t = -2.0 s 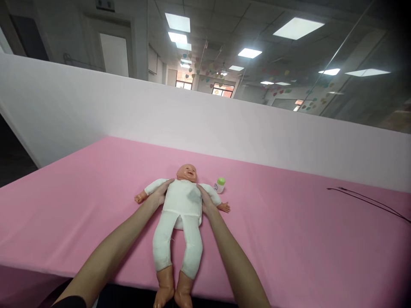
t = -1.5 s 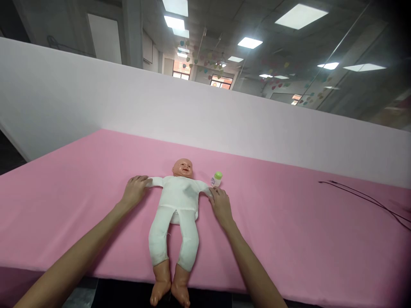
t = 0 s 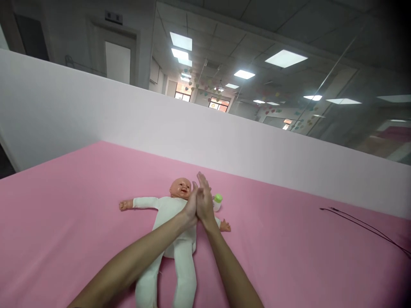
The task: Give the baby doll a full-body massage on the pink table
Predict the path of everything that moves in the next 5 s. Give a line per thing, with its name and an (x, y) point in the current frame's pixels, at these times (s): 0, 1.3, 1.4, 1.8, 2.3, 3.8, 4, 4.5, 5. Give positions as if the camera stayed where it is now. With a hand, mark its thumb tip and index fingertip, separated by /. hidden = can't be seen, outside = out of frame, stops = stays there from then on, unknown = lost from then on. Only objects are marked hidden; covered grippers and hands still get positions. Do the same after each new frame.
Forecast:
left hand: (198, 181)/(210, 181) (182, 180)/(182, 183) (181, 180)/(181, 184) (182, 180)/(180, 185) (182, 182)/(179, 187) (178, 198)/(181, 181) (181, 198)/(181, 184) (182, 199)/(182, 185) (178, 182)/(179, 185)

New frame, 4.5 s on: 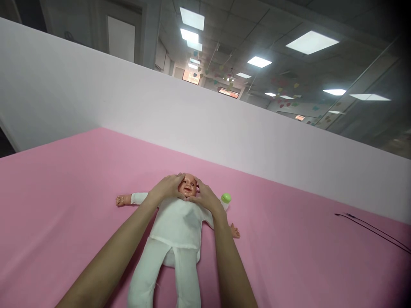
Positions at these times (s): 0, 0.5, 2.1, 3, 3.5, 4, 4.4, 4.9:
left hand: (186, 198)/(186, 182) (182, 178)/(183, 182) (144, 194)/(140, 191) (157, 207)/(157, 195) (157, 209)/(161, 198) (152, 200)/(154, 194) (152, 204)/(156, 192) (158, 212)/(167, 204)
right hand: (187, 199)/(192, 176) (198, 184)/(193, 178) (230, 216)/(226, 222) (216, 220)/(214, 218) (202, 229)/(199, 218) (214, 220)/(213, 216) (212, 223)/(213, 213) (204, 229)/(201, 217)

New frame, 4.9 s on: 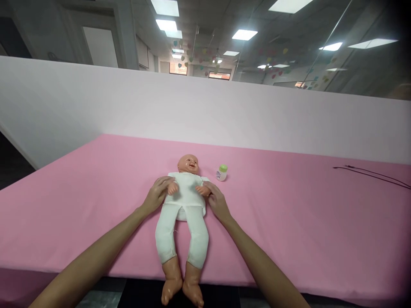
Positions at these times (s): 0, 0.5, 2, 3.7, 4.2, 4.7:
left hand: (167, 186)/(174, 178) (158, 176)/(157, 174) (167, 192)/(174, 189) (220, 159)/(224, 162) unknown
right hand: (207, 192)/(203, 184) (213, 184)/(214, 184) (207, 198)/(197, 193) (224, 174)/(222, 167) (204, 173)/(204, 160) (185, 188)/(191, 169)

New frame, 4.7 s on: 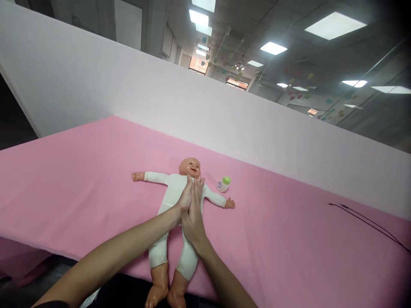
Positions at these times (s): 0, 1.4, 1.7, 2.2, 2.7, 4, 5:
right hand: (191, 196)/(198, 177) (204, 194)/(208, 189) (200, 193)/(204, 182) (219, 195)/(218, 191) (225, 194)/(227, 203) (205, 173)/(202, 178) (206, 169)/(204, 173)

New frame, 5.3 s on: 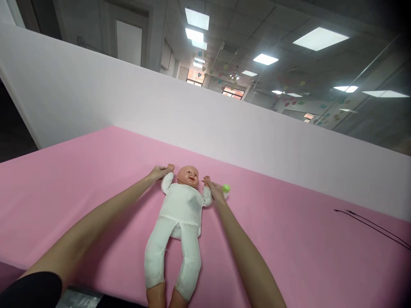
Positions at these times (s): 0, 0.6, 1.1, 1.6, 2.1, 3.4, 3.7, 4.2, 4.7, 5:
left hand: (175, 171)/(170, 174) (163, 201)/(166, 199) (175, 170)/(168, 176) (154, 216)/(160, 216) (177, 172)/(169, 177) (176, 173)/(171, 178) (166, 188)/(168, 186) (156, 191)/(158, 179) (139, 180)/(138, 181) (178, 181)/(180, 173)
right hand: (206, 179)/(204, 183) (207, 211)/(204, 204) (205, 181)/(202, 185) (207, 229)/(203, 222) (203, 183)/(201, 186) (203, 183)/(200, 186) (207, 200)/(204, 194) (218, 205)/(220, 198) (227, 206)/(229, 212) (232, 200)/(235, 195)

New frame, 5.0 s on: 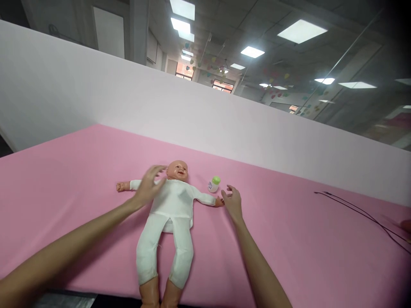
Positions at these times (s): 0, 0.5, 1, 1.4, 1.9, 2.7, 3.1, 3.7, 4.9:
left hand: (167, 176)/(169, 168) (205, 169)/(214, 177) (198, 178)/(215, 184) (178, 178)/(200, 181) (174, 184)/(187, 179) (164, 185)/(181, 188) (171, 197)/(172, 190) (168, 199)/(166, 185) (163, 216)/(166, 197)
right hand: (222, 190)/(226, 186) (218, 186)/(214, 177) (194, 185)/(197, 170) (179, 195)/(186, 174) (171, 204)/(178, 179) (184, 203)/(184, 193) (182, 198)/(181, 191) (178, 201)/(184, 187) (183, 215)/(186, 199)

